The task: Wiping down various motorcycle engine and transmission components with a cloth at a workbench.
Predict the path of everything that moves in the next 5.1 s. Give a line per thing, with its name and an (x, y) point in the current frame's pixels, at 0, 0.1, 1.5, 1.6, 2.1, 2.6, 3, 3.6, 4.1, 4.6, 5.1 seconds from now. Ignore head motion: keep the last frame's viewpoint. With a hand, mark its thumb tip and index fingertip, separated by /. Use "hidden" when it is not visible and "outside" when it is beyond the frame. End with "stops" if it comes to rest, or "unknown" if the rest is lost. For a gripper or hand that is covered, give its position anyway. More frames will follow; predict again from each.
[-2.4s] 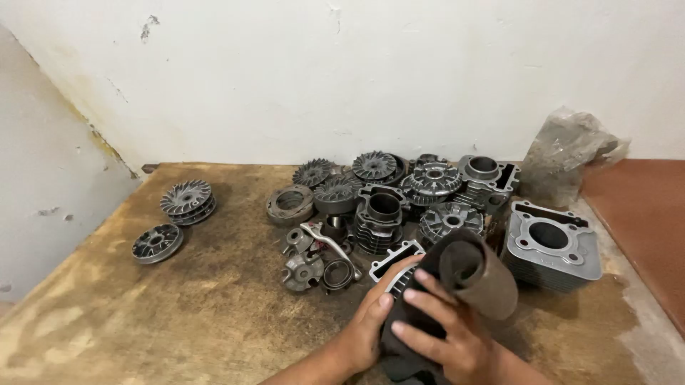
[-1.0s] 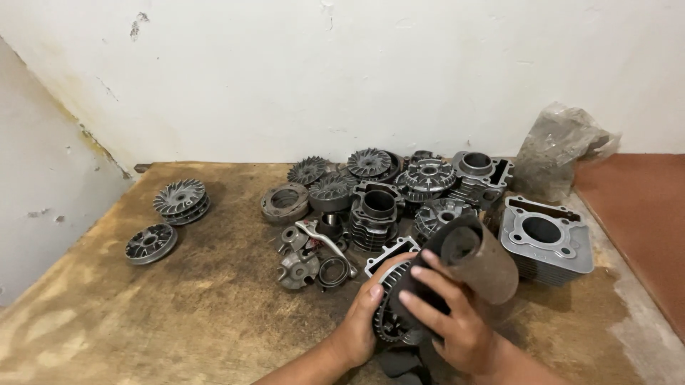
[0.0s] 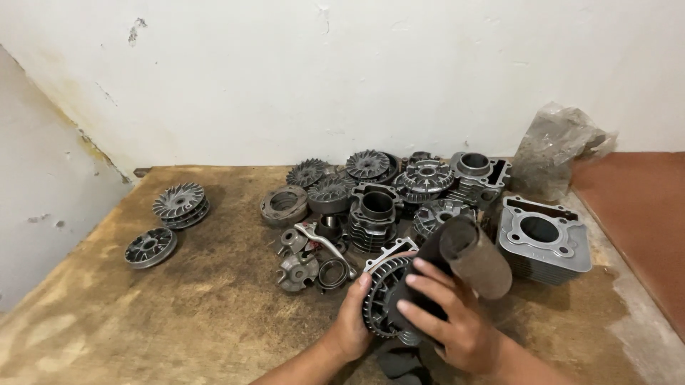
round finned metal variator pulley: (393, 298) (393, 297) (379, 286) (375, 283) (368, 277) (369, 272) (367, 269) stops
curled dark abrasive cloth with brown backing: (449, 273) (450, 281) (449, 283) (438, 298) (446, 275) (446, 269) (443, 275) (432, 297) (436, 279) (426, 304) (416, 313)
left hand: (366, 273)/(410, 258) (368, 274)/(409, 258) (334, 256)/(384, 257) (333, 253)/(384, 248) (330, 249)/(384, 236) (330, 248)/(375, 236) (327, 248)/(372, 235) (327, 250)/(370, 227) (325, 252)/(364, 234) (325, 253)/(368, 235) (323, 256)/(362, 244)
right hand: (414, 320)/(398, 304) (408, 323)/(396, 311) (411, 327)/(397, 316) (412, 339)/(393, 327) (424, 310)/(399, 300) (410, 312)/(396, 302) (412, 319)/(395, 304) (403, 329)/(386, 322) (417, 317)/(391, 303) (391, 351)/(378, 334) (399, 366)/(374, 356)

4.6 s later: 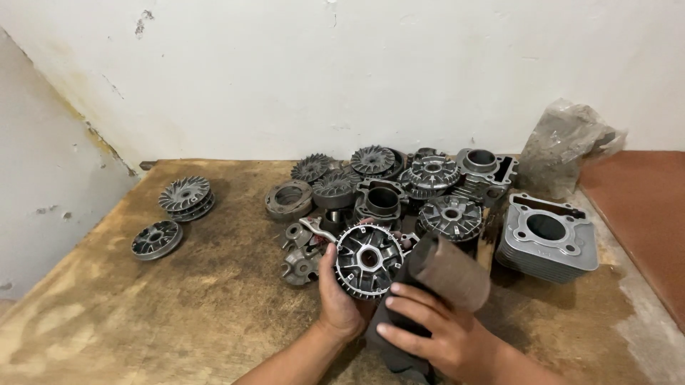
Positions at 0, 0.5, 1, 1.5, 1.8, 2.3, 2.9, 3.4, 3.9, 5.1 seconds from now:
round finned metal variator pulley: (369, 260) (369, 260) (379, 269) (381, 272) (383, 275) (386, 281) (382, 279) (383, 280) (388, 285) (396, 295)
curled dark abrasive cloth with brown backing: (430, 299) (420, 308) (424, 296) (427, 297) (427, 293) (447, 279) (424, 306) (423, 310) (429, 318) (449, 304)
left hand: (329, 247)/(372, 229) (327, 250)/(366, 239) (343, 254)/(378, 249) (341, 256)/(387, 241) (351, 255)/(393, 231) (347, 264)/(395, 235) (365, 283)/(393, 237) (367, 288)/(396, 240) (371, 293)/(408, 249) (380, 306)/(414, 256)
right hand: (395, 346)/(382, 328) (402, 360)/(378, 350) (404, 350)/(384, 328) (396, 345)/(383, 329) (400, 337)/(382, 325) (407, 329)/(400, 310) (392, 359)/(383, 352) (395, 364)/(381, 355) (393, 361)/(380, 367) (407, 343)/(403, 333)

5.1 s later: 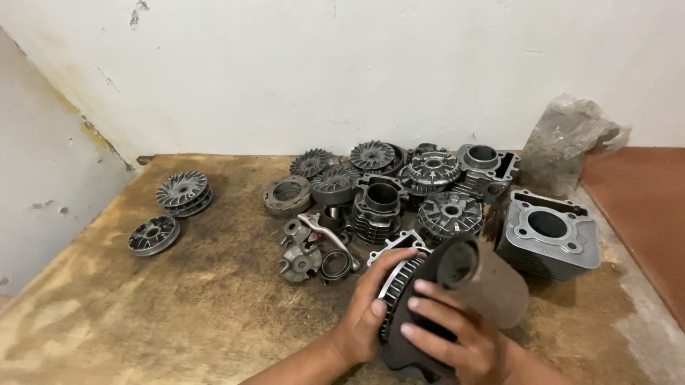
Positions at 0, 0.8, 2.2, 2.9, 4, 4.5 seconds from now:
round finned metal variator pulley: (399, 293) (397, 296) (380, 287) (373, 281) (369, 270) (368, 266)
curled dark abrasive cloth with brown backing: (452, 302) (472, 261) (451, 277) (438, 289) (429, 304) (433, 299)
left hand: (383, 305)/(417, 253) (370, 299)/(414, 252) (336, 229)/(394, 253) (327, 223)/(392, 242) (324, 218)/(383, 225) (327, 218)/(395, 226)
right hand: (408, 341)/(405, 331) (442, 304)/(428, 288) (422, 305)/(403, 305) (416, 333)/(398, 323) (418, 353)/(392, 345) (412, 339)/(392, 328)

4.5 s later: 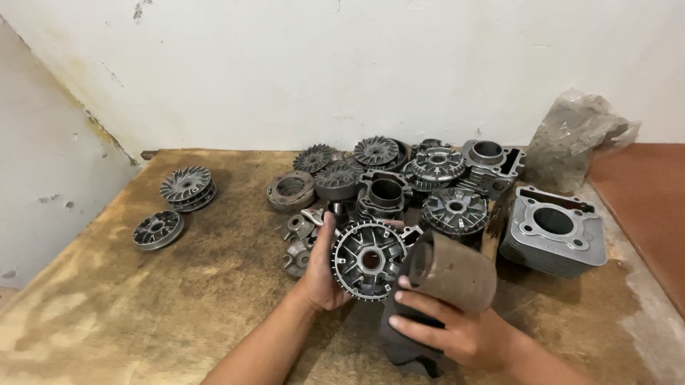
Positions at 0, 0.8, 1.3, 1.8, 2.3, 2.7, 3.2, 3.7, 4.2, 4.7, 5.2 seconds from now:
round finned metal variator pulley: (370, 261) (372, 252) (375, 246) (374, 244) (375, 245) (376, 244) (378, 245) (377, 245) (377, 247) (375, 248) (376, 253)
curled dark abrasive cloth with brown backing: (436, 294) (439, 288) (442, 276) (439, 285) (444, 270) (444, 268) (442, 273) (427, 288) (426, 291) (436, 274) (468, 247)
left hand: (329, 212)/(398, 221) (336, 217)/(390, 208) (340, 217)/(388, 203) (339, 217)/(382, 202) (337, 215)/(387, 202) (334, 217)/(384, 200) (341, 222)/(383, 204) (341, 226)/(379, 199) (342, 229)/(382, 205) (338, 232)/(374, 210) (343, 240)/(376, 211)
right hand: (414, 335)/(394, 323) (410, 321)/(392, 309) (413, 324)/(397, 307) (418, 330)/(400, 313) (430, 306)/(402, 296) (423, 305)/(401, 295) (420, 310)/(398, 295) (399, 340)/(383, 324) (399, 339)/(380, 321) (414, 316)/(392, 299) (430, 287)/(422, 272)

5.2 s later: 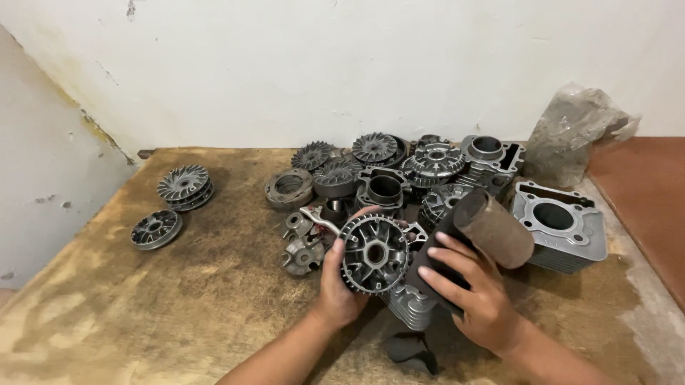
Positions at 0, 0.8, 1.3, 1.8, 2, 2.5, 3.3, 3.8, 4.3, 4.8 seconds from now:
round finned metal variator pulley: (375, 253) (388, 276) (386, 279) (391, 281) (387, 278) (388, 279) (374, 252) (378, 253) (380, 244) (377, 243)
curled dark abrasive cloth with brown backing: (467, 246) (451, 269) (468, 247) (453, 265) (459, 250) (452, 263) (441, 273) (430, 291) (444, 271) (444, 269)
left hand: (342, 240)/(374, 211) (373, 290)/(394, 229) (384, 309)/(402, 240) (396, 319)/(408, 248) (389, 308)/(402, 241) (388, 308)/(401, 241) (331, 228)/(380, 210) (335, 231)/(381, 216) (338, 229)/(375, 207) (334, 228)/(373, 213)
right hand: (429, 286)/(421, 272) (418, 318)/(404, 303) (431, 287)/(424, 271) (423, 315)/(410, 295) (432, 287)/(420, 269) (420, 308)/(409, 292) (420, 317)/(398, 303) (407, 342)/(386, 327) (427, 316)/(401, 299) (423, 307)/(399, 293)

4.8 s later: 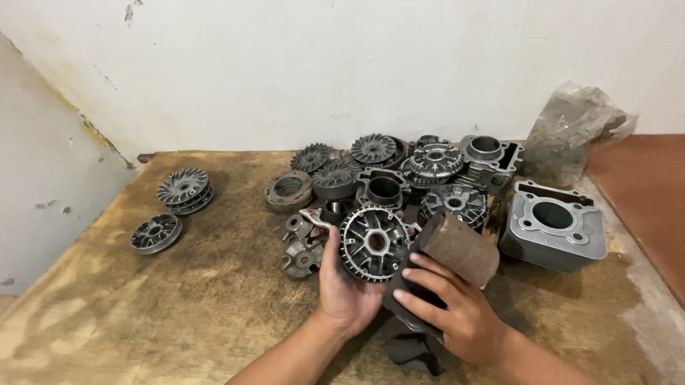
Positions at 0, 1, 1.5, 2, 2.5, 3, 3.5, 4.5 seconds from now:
curled dark abrasive cloth with brown backing: (441, 269) (440, 270) (446, 264) (445, 264) (446, 267) (449, 266) (456, 259) (447, 266)
left hand: (331, 229)/(371, 215) (374, 247)/(371, 242) (377, 247)/(375, 231) (379, 249)/(375, 224) (385, 257)/(370, 215) (386, 254)/(374, 216) (389, 255)/(369, 211) (352, 233)/(376, 213)
right hand: (421, 308)/(397, 294) (418, 315)/(398, 301) (425, 305)/(404, 292) (428, 303)/(404, 293) (417, 307)/(401, 297) (426, 307)/(404, 293) (434, 295)/(411, 289) (422, 308)/(404, 295)

